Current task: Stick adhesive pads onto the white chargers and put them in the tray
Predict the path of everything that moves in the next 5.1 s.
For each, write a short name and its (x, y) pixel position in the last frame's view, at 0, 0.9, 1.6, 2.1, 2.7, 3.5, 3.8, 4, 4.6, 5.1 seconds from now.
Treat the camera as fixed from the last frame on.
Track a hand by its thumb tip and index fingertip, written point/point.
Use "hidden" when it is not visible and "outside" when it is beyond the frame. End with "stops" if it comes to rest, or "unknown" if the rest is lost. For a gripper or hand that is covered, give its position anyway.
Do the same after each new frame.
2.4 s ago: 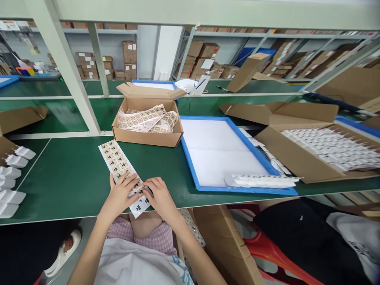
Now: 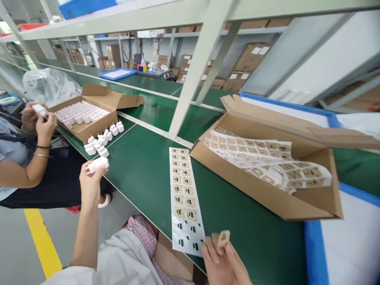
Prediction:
white USB charger: (98, 165) (197, 237) (212, 259) (206, 262) (205, 269) (206, 271) (206, 272) (206, 271) (205, 270) (204, 268)
tan adhesive pad: (224, 238) (251, 258) (289, 273) outside (217, 280) (217, 282) (216, 282) (215, 279) (213, 276) (212, 272)
left hand: (105, 162)/(97, 161) (220, 256)/(224, 238) outside/(234, 250) outside/(236, 259) outside/(238, 270) outside/(240, 275) outside/(238, 274) outside/(238, 274) outside/(236, 272) outside/(236, 271)
right hand: (218, 229)/(215, 240) (278, 273)/(252, 283) (301, 284)/(273, 283) outside outside outside outside outside outside (230, 284)/outside

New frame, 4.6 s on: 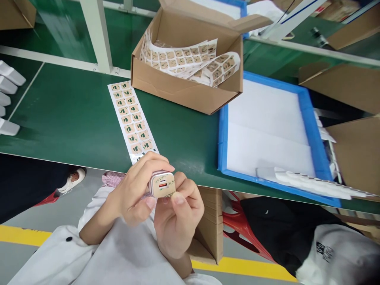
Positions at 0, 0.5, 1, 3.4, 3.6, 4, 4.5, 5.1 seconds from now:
white USB charger: (160, 183) (160, 182) (156, 173) (260, 164) (253, 166) stops
tan adhesive pad: (163, 185) (162, 183) (159, 174) hidden hidden hidden hidden hidden
left hand: (166, 210)/(176, 174) (167, 208)/(176, 173) (158, 183)/(168, 164) unknown
right hand: (176, 188)/(174, 207) (173, 186)/(172, 205) (168, 176)/(173, 189) (265, 160)/(278, 159) (275, 162)/(300, 170) (161, 147)/(154, 139) (141, 148)/(135, 142) (142, 147)/(139, 141)

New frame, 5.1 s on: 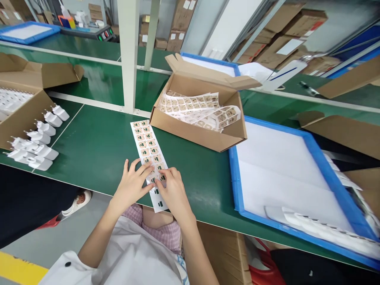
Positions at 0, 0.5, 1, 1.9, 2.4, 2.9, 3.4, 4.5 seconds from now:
white USB charger: hidden hidden hidden (32, 166) (142, 190) (186, 219) (183, 220) (179, 222)
tan adhesive pad: hidden (155, 176) (154, 178) (188, 194) (207, 204) (280, 244) (246, 206) (185, 229)
left hand: (152, 181)/(154, 167) (152, 178)/(155, 167) (153, 185)/(155, 167) (44, 165)/(29, 163) (145, 207)/(135, 180) (190, 222)/(200, 211) (189, 224)/(187, 208) (181, 242)/(189, 215)
right hand: (158, 178)/(156, 172) (160, 176)/(156, 173) (161, 175)/(156, 176) (191, 196)/(189, 201) (213, 211)/(201, 229) (291, 262)/(264, 278) (257, 208)/(239, 223) (198, 236)/(197, 259)

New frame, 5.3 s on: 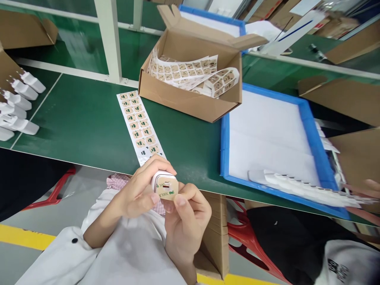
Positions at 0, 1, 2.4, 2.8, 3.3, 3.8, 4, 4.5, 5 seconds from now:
white USB charger: (162, 183) (161, 178) (176, 172) (178, 170) (191, 175) (195, 179) (194, 177) (192, 183) (203, 184)
tan adhesive pad: (167, 188) (165, 183) (170, 173) (171, 170) (180, 174) (185, 179) (185, 177) (183, 183) (190, 183)
left hand: (167, 201)/(176, 178) (167, 196)/(173, 174) (170, 172)/(175, 166) (171, 164)/(174, 161) (163, 166)/(182, 167) (165, 167)/(190, 172) (168, 176)/(188, 169) (175, 186)/(186, 174) (198, 177)/(190, 173)
right hand: (178, 191)/(175, 212) (175, 185)/(175, 207) (178, 174)/(178, 191) (186, 174)/(193, 172) (195, 174)/(180, 171) (202, 168)/(189, 173) (175, 168)/(187, 170) (186, 168)/(192, 182) (218, 171)/(198, 187)

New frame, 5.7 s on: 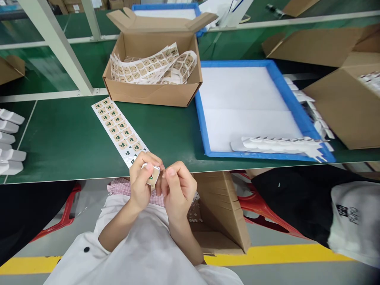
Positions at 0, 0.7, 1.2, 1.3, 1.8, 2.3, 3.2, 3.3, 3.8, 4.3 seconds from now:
white USB charger: (151, 174) (153, 172) (173, 165) (190, 156) (245, 139) (240, 139) (240, 140) (246, 139) (238, 145) (238, 145)
tan adhesive pad: (152, 177) (155, 172) (169, 169) hidden hidden hidden hidden hidden hidden hidden
row of white chargers: (279, 146) (279, 146) (279, 146) (279, 146) (279, 146) (261, 144) (279, 140) (286, 140) (284, 145) (284, 145)
left hand: (151, 160)/(157, 169) (149, 157)/(165, 166) (168, 160)/(181, 160) (166, 157)/(180, 153) (140, 148)/(145, 150) (205, 151)/(211, 146) (234, 143)/(240, 136) (239, 143)/(245, 136) (194, 175)/(200, 169) (137, 153)/(138, 139)
right hand: (170, 164)/(169, 184) (179, 164)/(174, 182) (177, 160)/(174, 155) (192, 153)/(198, 150) (229, 138)/(242, 134) (331, 147)/(337, 141) (365, 130)/(321, 139) (371, 129)/(328, 139) (346, 163)/(317, 149) (139, 147)/(137, 142)

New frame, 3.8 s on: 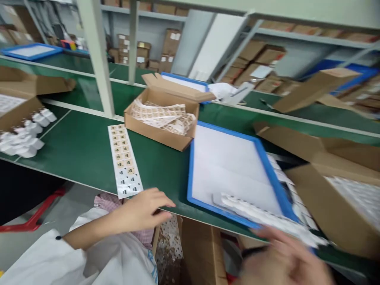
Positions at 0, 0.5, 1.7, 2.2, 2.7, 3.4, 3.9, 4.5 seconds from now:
white USB charger: hidden hidden hidden (18, 149) (61, 162) (127, 188) (126, 193) (115, 181)
tan adhesive pad: hidden hidden hidden hidden (133, 168) (144, 164) (125, 175) (123, 189)
left hand: (168, 210)/(175, 207) (129, 174)/(135, 162) (132, 178)/(133, 162) (28, 151)/(18, 146) (49, 155)/(56, 153) (132, 195)/(135, 182) (130, 195)/(133, 191) (111, 187)/(127, 181)
right hand: (275, 236)/(259, 218) (132, 169)/(133, 164) unknown

